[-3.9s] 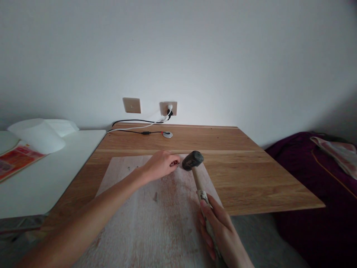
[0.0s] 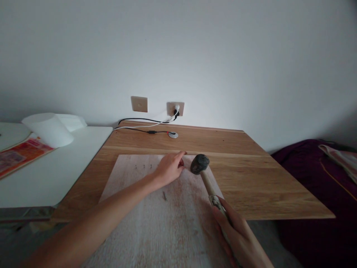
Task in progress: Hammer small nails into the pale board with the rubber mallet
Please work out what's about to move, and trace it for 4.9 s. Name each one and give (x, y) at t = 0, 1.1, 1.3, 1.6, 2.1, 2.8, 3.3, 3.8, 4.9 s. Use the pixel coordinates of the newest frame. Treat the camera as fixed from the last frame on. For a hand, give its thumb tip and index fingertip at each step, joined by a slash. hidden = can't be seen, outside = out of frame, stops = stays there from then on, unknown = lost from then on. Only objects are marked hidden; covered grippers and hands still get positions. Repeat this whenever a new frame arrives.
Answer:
rubber mallet with wooden handle: (209, 186) (209, 186) (209, 181) (203, 182) (207, 184) (209, 186) (201, 182) (207, 185) hidden
small metal nail: (184, 167) (183, 166) (183, 166) (183, 166) (183, 166) (184, 167) (183, 167) (183, 167) (174, 165)
left hand: (181, 167)/(187, 156) (181, 167)/(186, 156) (181, 167)/(186, 155) (180, 167)/(186, 154) (180, 167)/(185, 153) (181, 167)/(185, 150) (180, 167)/(185, 150) (180, 167)/(185, 150) (172, 194)/(177, 197)
right hand: (212, 205)/(209, 200) (212, 206)/(211, 199) (211, 202)/(209, 199) (207, 202)/(205, 197) (210, 204)/(209, 196) (211, 206)/(210, 197) (205, 202)/(204, 196) (212, 205)/(210, 200) unknown

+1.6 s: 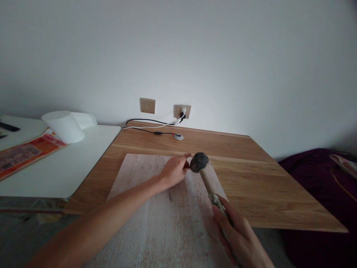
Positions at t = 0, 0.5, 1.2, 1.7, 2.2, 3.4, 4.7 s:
rubber mallet with wooden handle: (209, 185) (213, 187) (214, 189) (208, 185) (213, 189) hidden (226, 192)
small metal nail: (189, 168) (189, 168) (189, 169) (189, 169) (188, 169) (180, 167) hidden
small metal nail: (170, 196) (170, 196) (170, 196) (170, 196) (170, 196) hidden (198, 168)
left hand: (186, 169)/(192, 156) (186, 169)/(191, 156) (186, 169)/(191, 153) (186, 169)/(191, 152) (186, 169)/(191, 152) (178, 195)/(183, 198) (196, 167)/(199, 170)

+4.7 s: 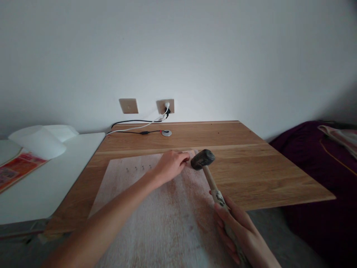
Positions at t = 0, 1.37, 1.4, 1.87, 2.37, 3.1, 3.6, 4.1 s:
rubber mallet with wooden handle: (212, 183) (211, 182) (211, 182) (206, 176) (208, 181) (207, 182) (206, 178) hidden
left hand: (184, 162)/(187, 164) (184, 165)/(187, 146) stops
right hand: (212, 201)/(217, 217) (215, 203)/(212, 200) (215, 204)/(212, 199) (208, 198)/(208, 197) (212, 203)/(211, 200) (210, 204)/(210, 199) (208, 199)/(207, 199) unknown

